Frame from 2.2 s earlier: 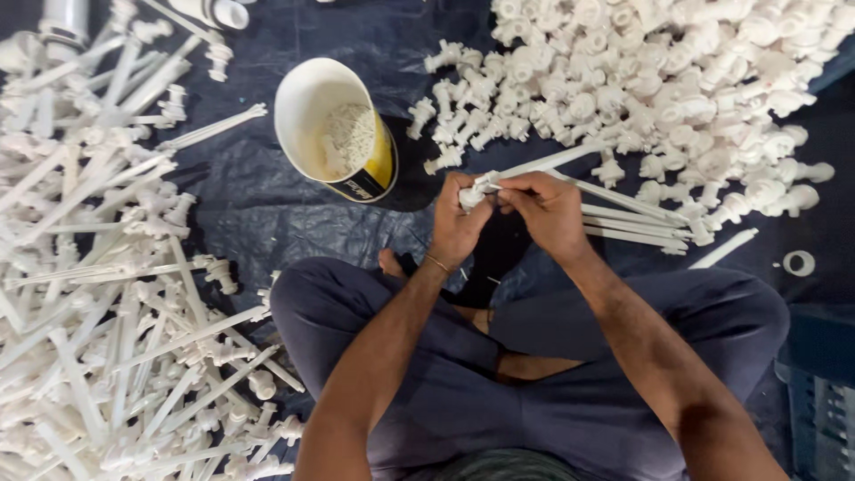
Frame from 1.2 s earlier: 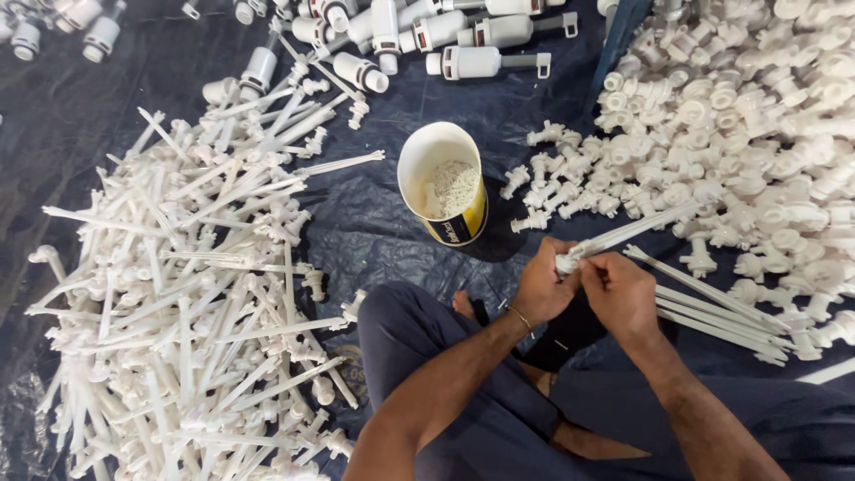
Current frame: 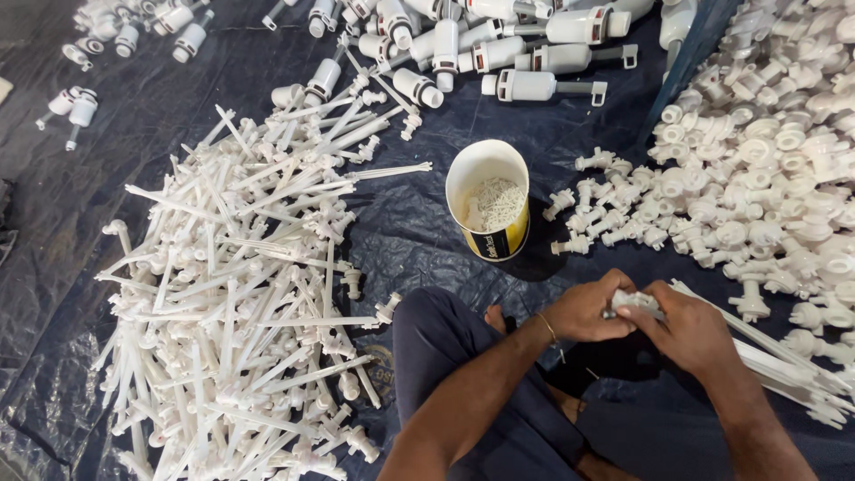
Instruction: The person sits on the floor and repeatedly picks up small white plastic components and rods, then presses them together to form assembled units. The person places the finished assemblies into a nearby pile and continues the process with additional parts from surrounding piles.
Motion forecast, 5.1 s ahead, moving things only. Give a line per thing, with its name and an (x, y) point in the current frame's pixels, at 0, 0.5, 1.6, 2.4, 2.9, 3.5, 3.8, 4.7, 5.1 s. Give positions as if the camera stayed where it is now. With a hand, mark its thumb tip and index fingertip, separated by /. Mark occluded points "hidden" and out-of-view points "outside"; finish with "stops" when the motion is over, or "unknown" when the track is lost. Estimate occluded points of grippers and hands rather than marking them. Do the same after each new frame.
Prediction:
white valve with rod attached: (636, 305) (614, 299) hidden hidden hidden hidden hidden hidden hidden
white plastic rod: (748, 331) (748, 331) (696, 290) (744, 298) (771, 276) (786, 289) (744, 267) (679, 350) (705, 356)
white plastic valve body: (572, 246) (572, 246) (572, 246) (583, 215) (589, 258) (558, 272) (580, 278) (607, 317) (608, 325)
left hand: (632, 326)/(629, 287) (640, 306)/(624, 280) (568, 249)/(554, 237) (587, 246)/(594, 228) (601, 258)/(586, 240) (584, 274)/(564, 265) (596, 268)/(592, 271) (625, 329)/(624, 313) (625, 332)/(625, 326)
right hand: (622, 309)/(643, 298) (617, 299)/(629, 303) (661, 267)/(663, 255) (724, 293)/(726, 278) (833, 260)/(848, 239) (725, 272)/(733, 284) (717, 281)/(735, 280) (608, 339)/(630, 315) (616, 337)/(646, 329)

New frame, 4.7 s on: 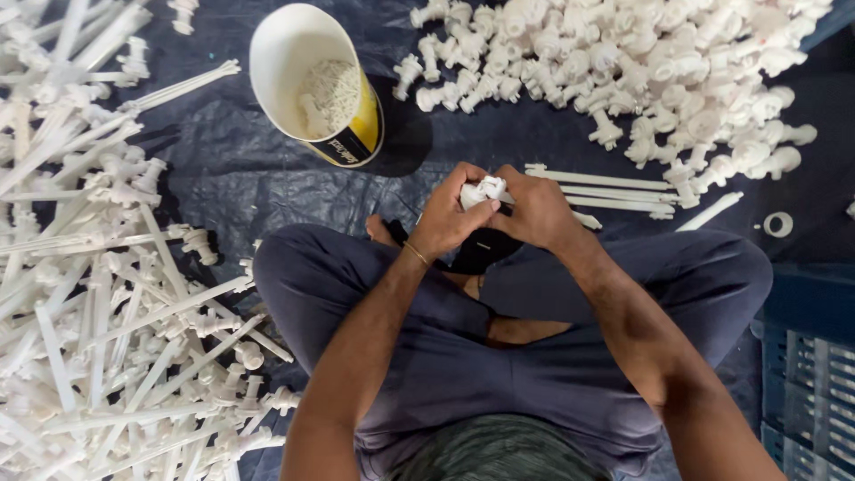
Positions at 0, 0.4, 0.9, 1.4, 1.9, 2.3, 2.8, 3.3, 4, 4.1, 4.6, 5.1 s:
white plastic rod: (545, 206) (567, 204) (514, 121) (508, 122) (527, 149) (523, 148) (532, 151) (560, 201) (532, 129) (588, 124) hidden hidden
white plastic valve body: (477, 195) (480, 202) (428, 161) (433, 175) (457, 186) (466, 190) (485, 192) (484, 200) (477, 104) (632, 25) hidden hidden
white plastic rod: (600, 180) (600, 180) (600, 180) (600, 180) (600, 180) (600, 180) (600, 180) (600, 180) (600, 180) (600, 180) (596, 189) (570, 180)
small white pin: hidden hidden hidden (477, 208) (474, 185) (479, 187) hidden hidden hidden hidden hidden hidden
left hand: (496, 202)/(491, 185) (496, 205)/(495, 197) (443, 164)/(435, 153) (455, 176)/(443, 157) (473, 187)/(465, 166) (481, 190)/(471, 164) (492, 206)/(489, 169) (500, 220)/(489, 185) (422, 141)/(413, 136) (415, 138)/(403, 136) (448, 159)/(431, 151) (462, 164)/(451, 160)
right hand: (483, 216)/(496, 185) (489, 211)/(514, 194) (489, 249)/(494, 238) (482, 218)/(486, 208) (483, 190)/(494, 174) (484, 191)/(492, 184) (493, 190)/(498, 183) (490, 203)/(501, 192) (539, 165)/(547, 139) (552, 152)/(564, 126) (545, 187)/(550, 158) (525, 142)/(530, 132)

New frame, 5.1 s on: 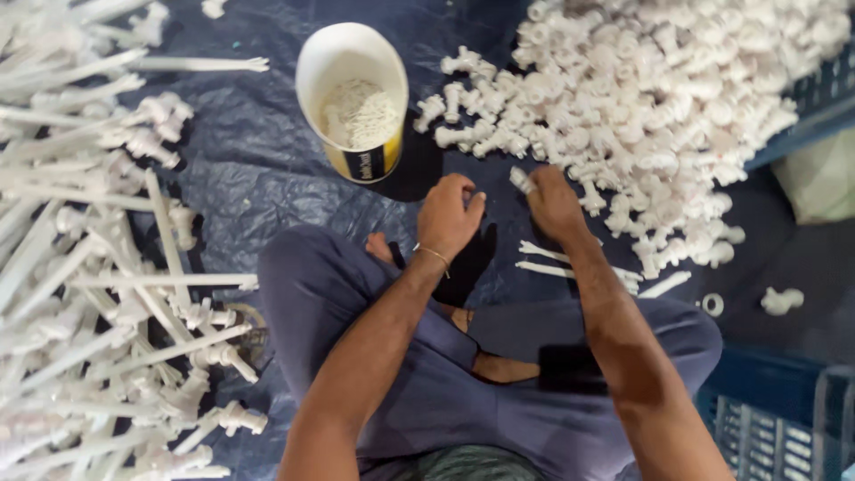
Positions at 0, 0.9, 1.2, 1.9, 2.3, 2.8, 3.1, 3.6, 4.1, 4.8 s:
white plastic rod: (568, 227) (539, 247) (583, 241) (596, 249) (537, 174) (528, 179) (535, 179) (545, 197) (534, 188) (585, 247)
white plastic valve body: hidden (485, 245) (480, 209) (497, 227) (456, 188) (455, 193) (462, 195) (482, 217) (494, 227) (503, 236)
left hand: (481, 195)/(470, 189) (500, 203)/(510, 225) (503, 219)/(494, 206) (516, 231)/(515, 224) (477, 193)/(469, 185) (473, 197)/(465, 184) (480, 200)/(473, 185) (495, 219)/(493, 198) (504, 231)/(505, 203) (514, 251)/(509, 218)
right hand: (528, 188)/(532, 180) (516, 248)/(506, 215) (530, 232)/(542, 193) (507, 232)/(535, 231) (500, 247)/(510, 231) (452, 279)/(459, 272) (499, 229)/(500, 219) (501, 223)/(500, 222) (508, 226)/(508, 228) (507, 249)/(526, 217)

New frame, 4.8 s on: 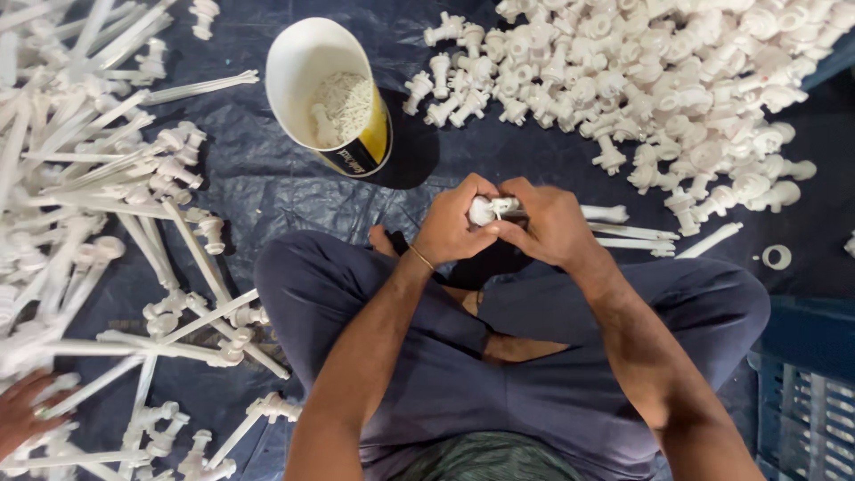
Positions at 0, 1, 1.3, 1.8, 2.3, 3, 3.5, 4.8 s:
white plastic rod: (568, 211) (581, 163) (341, 240) hidden hidden hidden hidden hidden
white plastic valve body: (486, 210) (632, 70) (230, 341) hidden hidden hidden hidden hidden
white plastic rod: (615, 230) (615, 230) (615, 230) (615, 230) (563, 165) (552, 154) (559, 206) (486, 123)
white plastic valve body: (609, 154) (609, 154) (609, 154) (504, 188) (468, 175) (462, 179) (468, 187) (423, 161)
left hand: (503, 223)/(495, 190) (427, 146)/(417, 143) (463, 172)/(453, 167) (497, 216)/(493, 178) (485, 188)/(472, 176) (487, 189)/(475, 181) (470, 179)/(477, 167) (439, 160)/(430, 156)
right hand: (486, 222)/(504, 187) (551, 180)/(564, 149) (549, 179)/(550, 160) (534, 193)/(537, 171) (559, 172)/(563, 162) (581, 155)/(628, 128) (516, 191)/(518, 165) (467, 213)/(470, 193)

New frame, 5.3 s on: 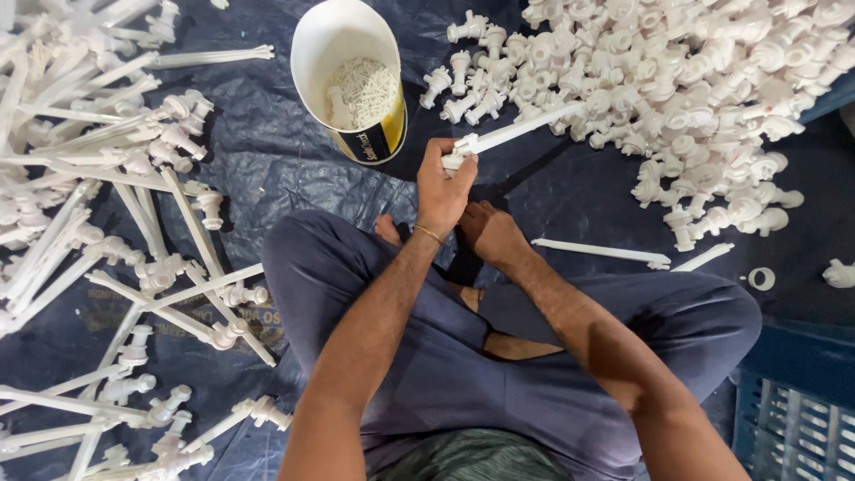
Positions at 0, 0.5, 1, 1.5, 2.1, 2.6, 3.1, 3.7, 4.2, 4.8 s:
white plastic rod: (528, 126) (538, 126) (547, 138) (559, 154) (560, 156) (577, 172) (591, 212) (574, 206) (514, 142) hidden
white plastic valve body: (458, 154) (466, 152) (474, 161) (488, 173) (492, 176) (501, 186) (508, 197) (497, 181) (432, 48) hidden
small white pin: hidden hidden (521, 169) (500, 174) (502, 175) hidden hidden hidden hidden hidden
left hand: (473, 155)/(464, 149) (480, 157)/(469, 150) (486, 166)/(475, 157) (500, 179)/(490, 164) (501, 182)/(494, 165) (505, 200)/(500, 176) (524, 210)/(504, 183) (507, 172)/(489, 167) (462, 139)/(451, 139) (484, 164)/(473, 159)
right hand: (467, 227)/(462, 223) (461, 242)/(455, 230) (522, 175)/(521, 162) (505, 178)/(509, 169) (505, 179)/(512, 173) (508, 191)/(518, 179) (507, 198)/(521, 190) (515, 196)/(526, 175) (547, 173)/(531, 151) (598, 132)/(614, 96)

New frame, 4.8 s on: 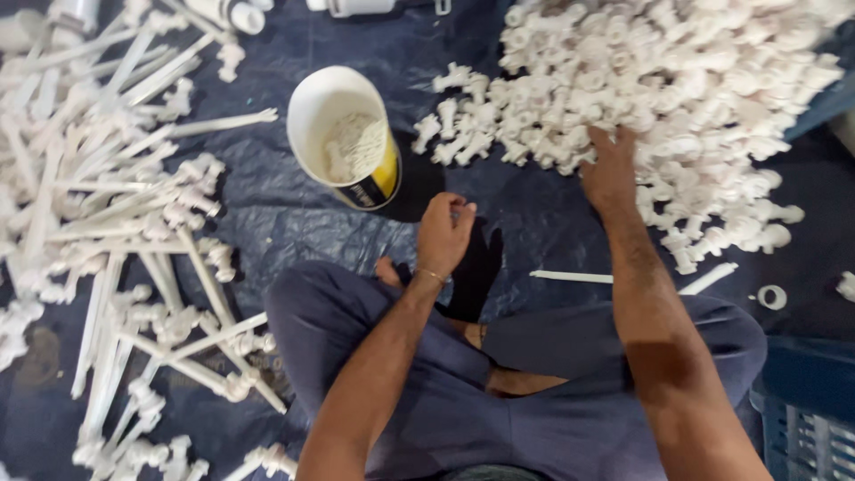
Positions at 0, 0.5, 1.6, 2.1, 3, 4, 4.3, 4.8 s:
white plastic rod: (597, 278) (597, 278) (530, 218) (556, 230) (581, 252) (536, 177) (519, 170) (482, 177)
white plastic valve body: hidden (511, 226) (491, 234) (494, 226) (505, 232) (467, 192) stops
left hand: (471, 205)/(460, 202) (507, 242)/(496, 195) (512, 250)/(502, 235) (514, 223)/(508, 220) (517, 234)/(513, 237) (478, 203)/(472, 194) (489, 201)/(472, 197) (484, 196)/(469, 185)
right hand: (580, 163)/(591, 128) (514, 229)/(517, 208) (558, 223)/(571, 186) (529, 227)/(536, 210) (506, 244)/(533, 230) (498, 240)/(508, 213) (464, 268)/(457, 258) (495, 268)/(483, 258)

